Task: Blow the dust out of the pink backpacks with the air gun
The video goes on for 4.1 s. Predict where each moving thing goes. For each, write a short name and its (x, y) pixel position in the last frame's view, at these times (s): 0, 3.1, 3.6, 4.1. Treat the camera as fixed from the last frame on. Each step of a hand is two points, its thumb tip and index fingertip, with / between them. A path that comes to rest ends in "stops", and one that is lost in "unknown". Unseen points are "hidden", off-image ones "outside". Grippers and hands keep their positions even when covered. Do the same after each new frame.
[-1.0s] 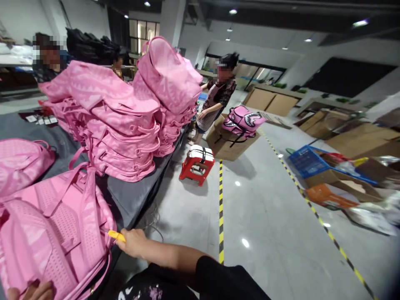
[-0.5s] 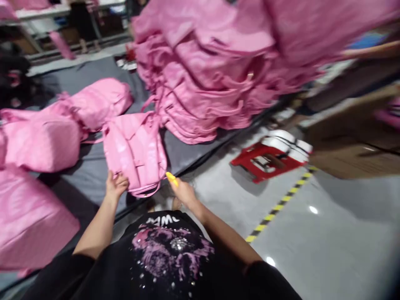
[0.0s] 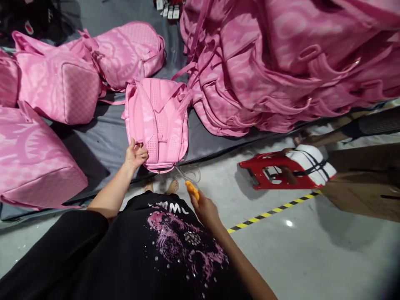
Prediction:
yellow air gun: (192, 190) (194, 148) (170, 156) (170, 155)
left hand: (133, 135)/(137, 146) (143, 116)/(146, 115) (155, 118)/(158, 118) (158, 117)/(162, 116)
right hand: (190, 191)/(191, 192) (187, 154)/(193, 157) (174, 147)/(168, 158) (171, 150)/(169, 159)

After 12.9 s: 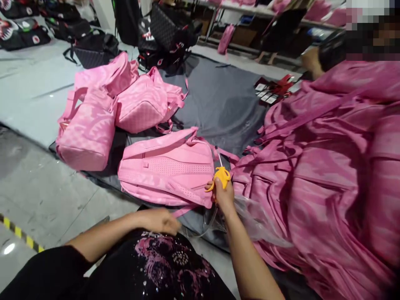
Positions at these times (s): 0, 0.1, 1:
yellow air gun: (221, 177) (223, 181) (207, 140)
pink backpack: (168, 171) (168, 171) (159, 165)
right hand: (216, 177)/(217, 178) (217, 182)/(218, 182) (199, 143)/(201, 147)

